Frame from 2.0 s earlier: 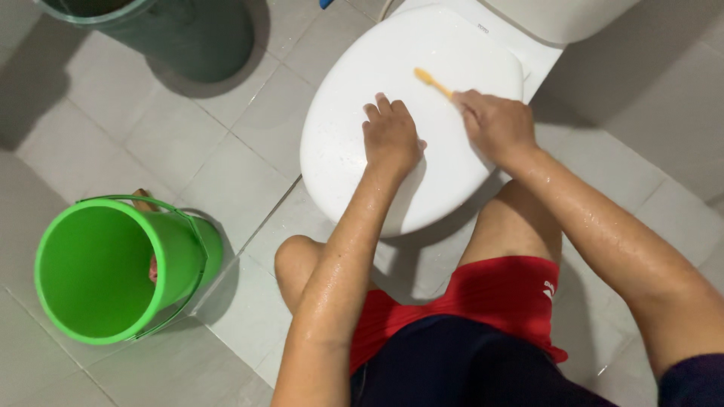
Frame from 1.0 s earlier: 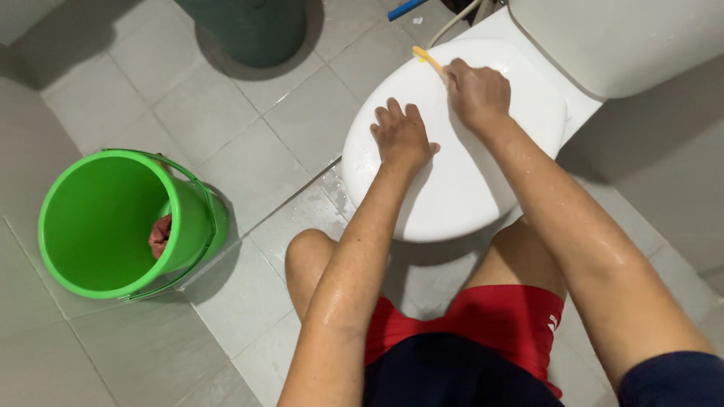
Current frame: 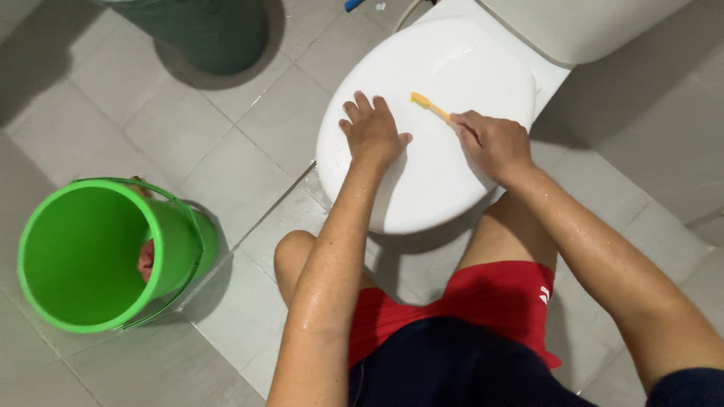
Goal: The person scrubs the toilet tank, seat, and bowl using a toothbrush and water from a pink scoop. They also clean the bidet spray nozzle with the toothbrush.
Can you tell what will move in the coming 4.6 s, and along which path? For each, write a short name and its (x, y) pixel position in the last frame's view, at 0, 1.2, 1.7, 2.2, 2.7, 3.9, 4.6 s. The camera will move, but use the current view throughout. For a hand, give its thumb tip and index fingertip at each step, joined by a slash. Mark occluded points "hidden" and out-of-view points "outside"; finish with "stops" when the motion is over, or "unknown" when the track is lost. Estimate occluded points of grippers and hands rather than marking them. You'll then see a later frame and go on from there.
yellow toothbrush: (445, 115) (513, 156) (493, 205) (469, 168) (443, 119) (376, 89) (400, 158)
left hand: (409, 138)/(373, 98) (419, 168)/(405, 133) (421, 173)/(408, 136) (411, 174)/(402, 140) (395, 177)/(375, 141) (385, 174)/(356, 143) (378, 185)/(346, 152)
right hand: (468, 115)/(463, 108) (525, 178)/(516, 168) (514, 215)/(509, 204) (493, 176)/(485, 168) (455, 139)/(448, 131) (389, 97)/(384, 92) (423, 151)/(415, 144)

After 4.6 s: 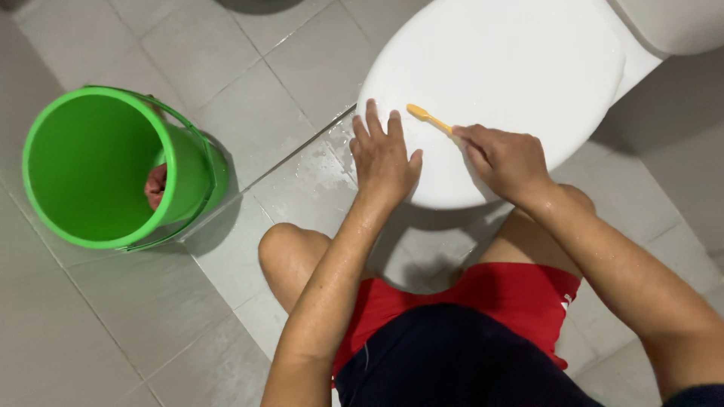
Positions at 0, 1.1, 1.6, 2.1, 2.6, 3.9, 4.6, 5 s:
yellow toothbrush: (449, 130) (410, 48) (407, 63) (431, 135) (451, 164) (549, 63) (580, 132) (559, 128)
left hand: (418, 155)/(390, 112) (405, 161)/(359, 117) (407, 160)/(357, 120) (365, 146)/(359, 127) (364, 143)/(362, 112) (470, 103)/(466, 48) (487, 126)/(467, 49) (477, 119)/(468, 48)
right hand: (477, 126)/(469, 117) (413, 66)/(414, 65) (422, 81)/(416, 75) (453, 134)/(446, 130) (467, 169)/(458, 166) (561, 75)/(555, 67) (570, 161)/(567, 149) (568, 156)/(558, 147)

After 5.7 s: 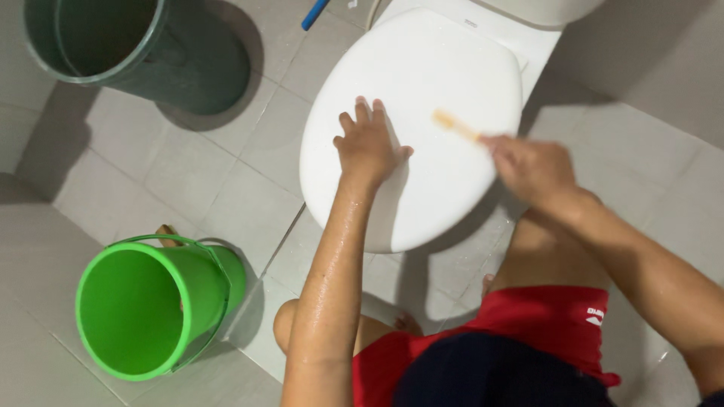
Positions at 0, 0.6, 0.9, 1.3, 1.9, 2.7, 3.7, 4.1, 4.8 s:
yellow toothbrush: (475, 137) (509, 213) (410, 377) (135, 396) outside (93, 72) (110, 108) (87, 155) (159, 195)
pink water scoop: hidden (163, 58) (163, 58) (163, 58) (163, 58) (178, 71) (180, 76) outside (112, 142)
left hand: (408, 156)/(371, 103) (458, 218)/(441, 223) (405, 325)/(433, 337) (122, 368)/(163, 370) outside (89, 61)/(105, 67) (107, 104)/(116, 108) (85, 149)/(99, 149) (159, 194)/(165, 201)
right hand: (492, 150)/(482, 141) (530, 236)/(508, 245) outside (199, 266)/(236, 235) (24, 43)/(71, 41) (206, 65)/(188, 52) (205, 69)/(201, 67) (57, 0)/outside (190, 167)/(182, 188)

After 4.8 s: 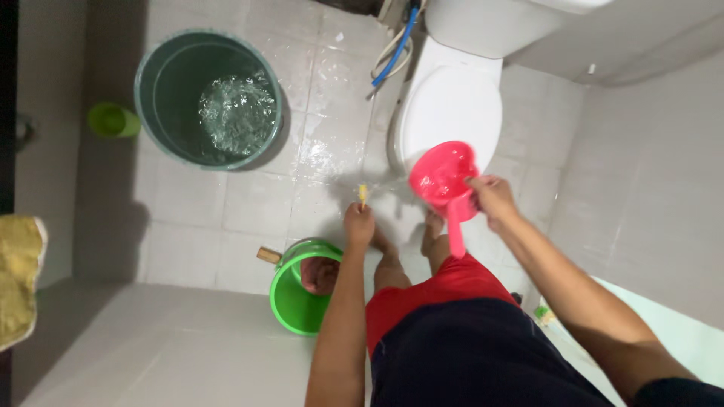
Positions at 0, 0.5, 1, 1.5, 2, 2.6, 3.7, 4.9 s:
yellow toothbrush: (363, 209) (402, 197) (455, 176) (500, 157) (485, 165) (446, 198) (453, 181) (280, 181)
pink water scoop: (446, 181) (587, 29) (616, 83) (605, 82) (579, 85) (549, 119) (553, 135) (254, 109)
left hand: (367, 208)/(365, 211) (407, 186)/(409, 190) (461, 172)/(458, 178) (506, 155)/(502, 162) (491, 162)/(488, 169) (453, 188)/(451, 193) (457, 166)/(457, 169) (276, 179)/(285, 177)
right hand: (468, 179)/(471, 186) outside/(629, 2) (635, 72)/(628, 85) (606, 80)/(607, 89) (578, 83)/(582, 91) (529, 126)/(540, 126) (561, 146)/(561, 154) (283, 109)/(293, 117)

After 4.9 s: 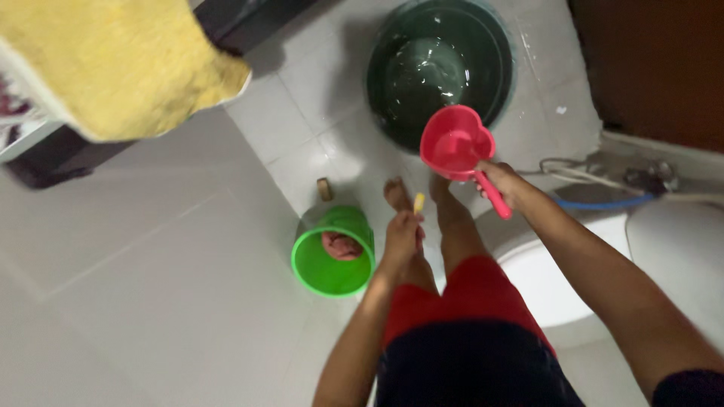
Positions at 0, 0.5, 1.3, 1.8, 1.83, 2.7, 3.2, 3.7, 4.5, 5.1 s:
yellow toothbrush: (415, 219) (418, 195) (447, 232) (541, 254) (541, 256) (544, 269) (549, 275) (509, 265) (556, 284) outside
pink water scoop: (458, 145) (438, 97) (550, 192) (633, 280) (632, 281) (639, 282) (645, 280) (613, 241) (485, 142) (485, 142)
left hand: (415, 216)/(421, 221) (417, 193)/(426, 195) (455, 229)/(461, 228) (556, 255)/(554, 255) (559, 258)/(556, 257) (562, 269)/(557, 267) (569, 273)/(565, 272) (518, 267)/(515, 262) (574, 266)/(573, 267) outside
right hand: (474, 163)/(472, 173) (438, 117)/(441, 111) (570, 270)/(559, 265) (643, 372)/(641, 372) (645, 371)/(642, 372) (663, 395)/(664, 394) (658, 403)/(664, 404) (625, 350)/(617, 344) (602, 323)/(593, 303) outside

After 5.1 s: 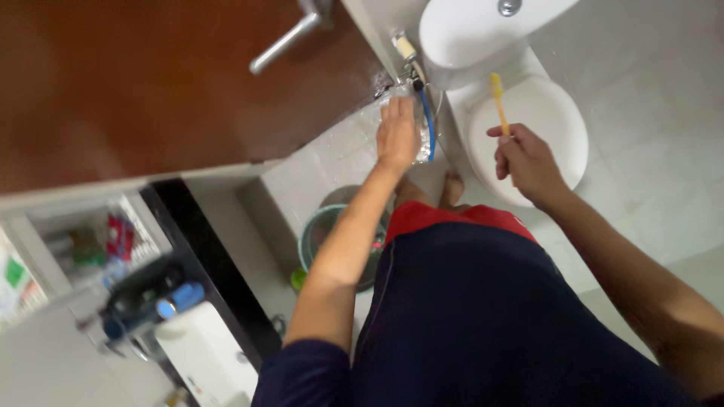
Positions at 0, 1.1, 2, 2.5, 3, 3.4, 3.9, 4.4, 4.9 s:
yellow toothbrush: (503, 120) (570, 182) (587, 159) (591, 162) (586, 175) (589, 172) (584, 171) (558, 156) (619, 141)
cream bidet spray nozzle: (404, 47) (532, 103) (567, 129) (567, 131) (559, 126) (564, 129) (562, 129) (570, 130) (576, 165)
left hand: (408, 125)/(409, 97) (524, 129)/(513, 114) (558, 135)/(548, 135) (557, 138)/(548, 137) (552, 140)/(543, 135) (553, 146)/(549, 139) (551, 149)/(550, 138) (546, 149)/(557, 126) (544, 178)/(568, 154)
right hand: (503, 141)/(489, 140) (557, 193)/(546, 187) (583, 181)/(588, 160) (584, 183)/(590, 160) (585, 190)/(590, 169) (585, 186)/(596, 166) (582, 184)/(596, 162) (556, 184)/(560, 163) (595, 151)/(573, 156)

